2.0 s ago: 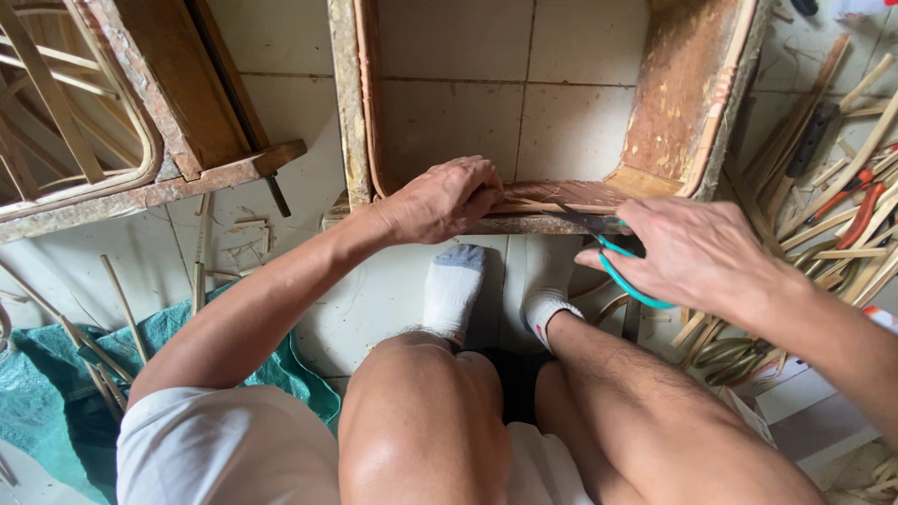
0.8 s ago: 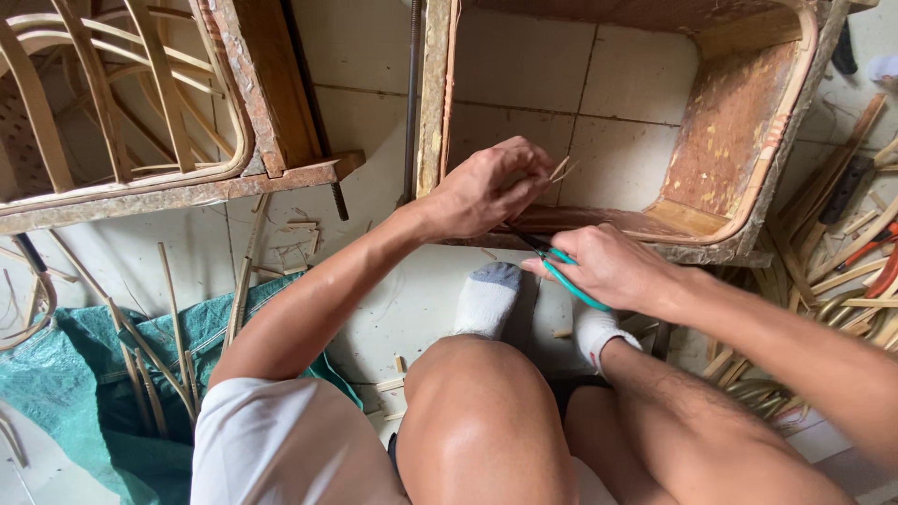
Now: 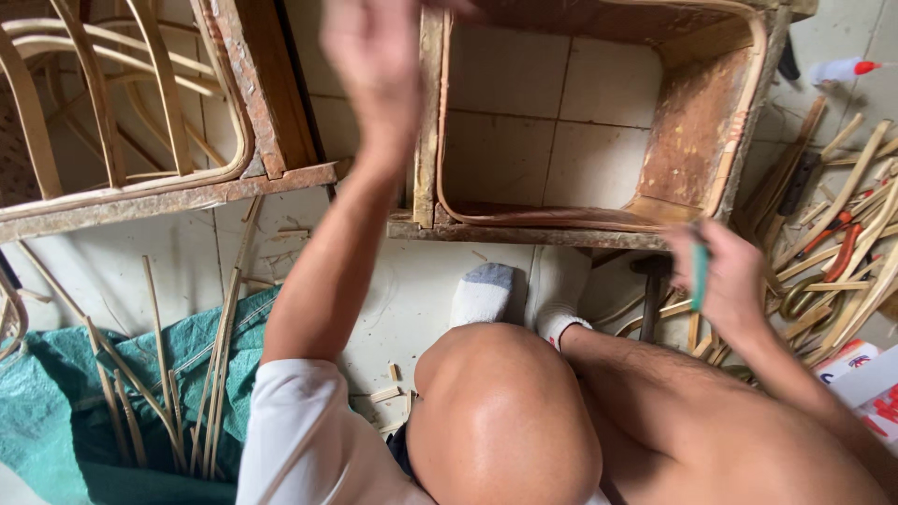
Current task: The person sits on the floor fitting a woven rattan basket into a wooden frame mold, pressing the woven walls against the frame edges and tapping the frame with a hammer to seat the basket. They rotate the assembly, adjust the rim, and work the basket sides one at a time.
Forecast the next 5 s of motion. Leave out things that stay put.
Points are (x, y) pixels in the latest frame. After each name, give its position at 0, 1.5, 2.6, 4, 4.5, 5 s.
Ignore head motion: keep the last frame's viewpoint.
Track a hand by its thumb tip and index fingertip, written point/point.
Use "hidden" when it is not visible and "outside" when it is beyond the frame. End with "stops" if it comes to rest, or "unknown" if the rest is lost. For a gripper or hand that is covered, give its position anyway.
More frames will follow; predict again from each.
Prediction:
teal-handled scissors: (697, 267) (711, 362) stops
rectangular wooden frame mold: (592, 115) (523, 133) (560, 106) (561, 92) (590, 73) (590, 73)
rounded rectangular rattan hoop: (595, 109) (527, 132) (554, 132) (541, 95) (551, 86) (551, 86)
rounded rectangular rattan hoop: hidden hidden hidden outside outside (610, 46)
left hand: (391, 7)/(429, 22) (596, 36)/(537, 5) outside (473, 252)/(448, 196) (501, 209)/(508, 156) (489, 189)/(502, 171)
right hand: (676, 237)/(669, 236) (698, 121)/(760, 87) outside/(797, 7) outside (707, 43)/(694, 59) (705, 134)/(721, 117)

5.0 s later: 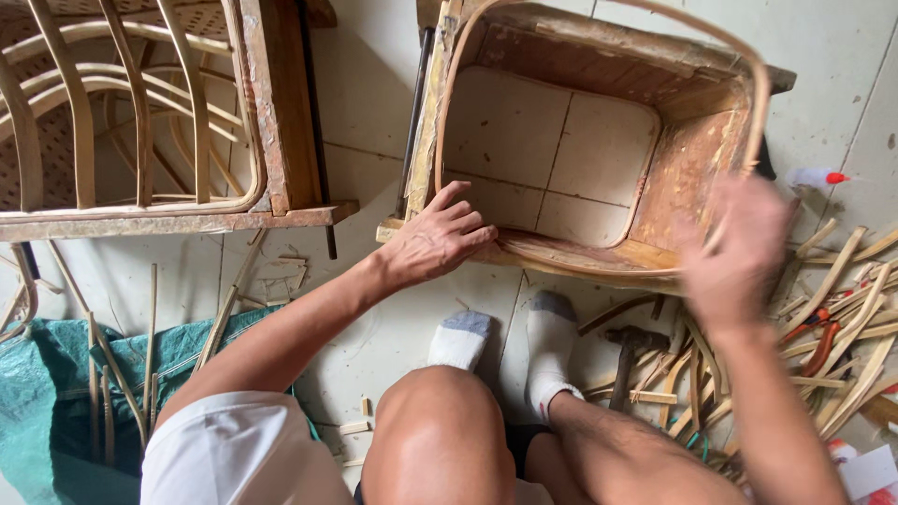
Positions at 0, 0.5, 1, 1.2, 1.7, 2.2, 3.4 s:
rounded rectangular rattan hoop: (596, 133) (589, 140) (594, 138) (594, 138) (623, 136) (597, 138) (548, 160)
left hand: (478, 243)/(493, 228) (450, 263)/(459, 215) (454, 258)/(466, 224) (454, 262)/(469, 221) (474, 257)/(487, 222) (448, 264)/(460, 228) (424, 269)/(436, 236)
right hand: (676, 222)/(692, 208) (725, 161)/(766, 145) (735, 142)/(759, 145) (762, 103)/(768, 131) (784, 156)/(792, 176) (758, 119)/(765, 140) (692, 177)/(706, 181)

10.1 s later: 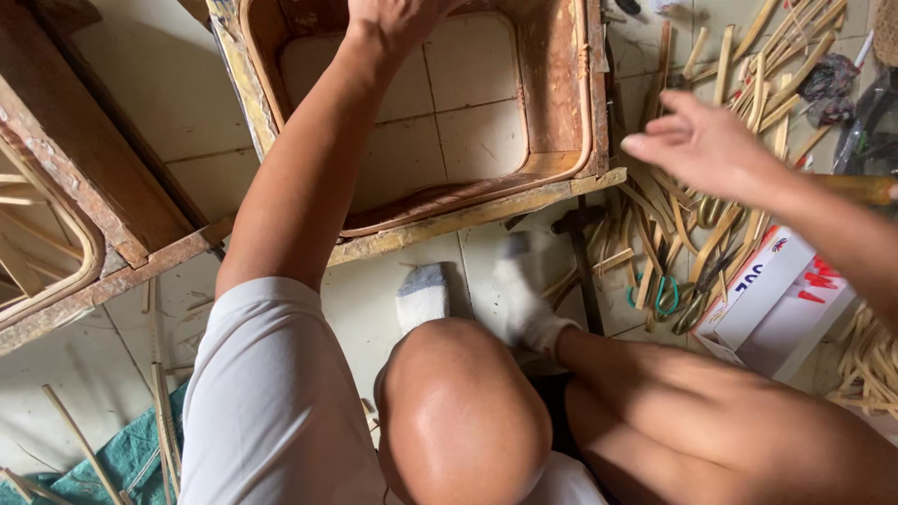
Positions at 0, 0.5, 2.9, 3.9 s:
rounded rectangular rattan hoop: (407, 105) (401, 121) (412, 109) (424, 125)
rounded rectangular rattan hoop: hidden (408, 114) (414, 104) (431, 98)
right hand: (633, 146)/(671, 92) (541, 57)/outside (549, 172)/(551, 95) (472, 243)/(471, 212)

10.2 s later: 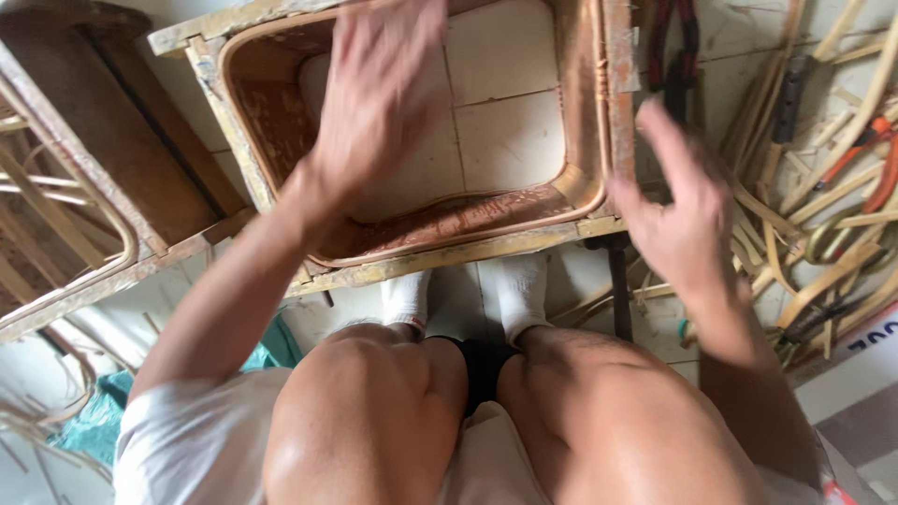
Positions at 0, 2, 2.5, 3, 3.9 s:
rectangular wooden frame mold: (428, 119) (495, 117) (486, 114) (498, 116) (446, 126)
rounded rectangular rattan hoop: (432, 109) (462, 113) (452, 114) (467, 117) (442, 112)
rounded rectangular rattan hoop: (421, 119) (501, 114) (490, 112) (497, 115) (446, 125)
left hand: (465, 105)/(442, 24) (293, 23)/(295, 19) (285, 93)/(249, 63) (386, 300)/(363, 259) (366, 301)/(359, 256)
right hand: (591, 183)/(639, 109) (482, 265)/(497, 242) (512, 175)/(507, 150) (478, 265)/(485, 234) (645, 173)/(677, 152)

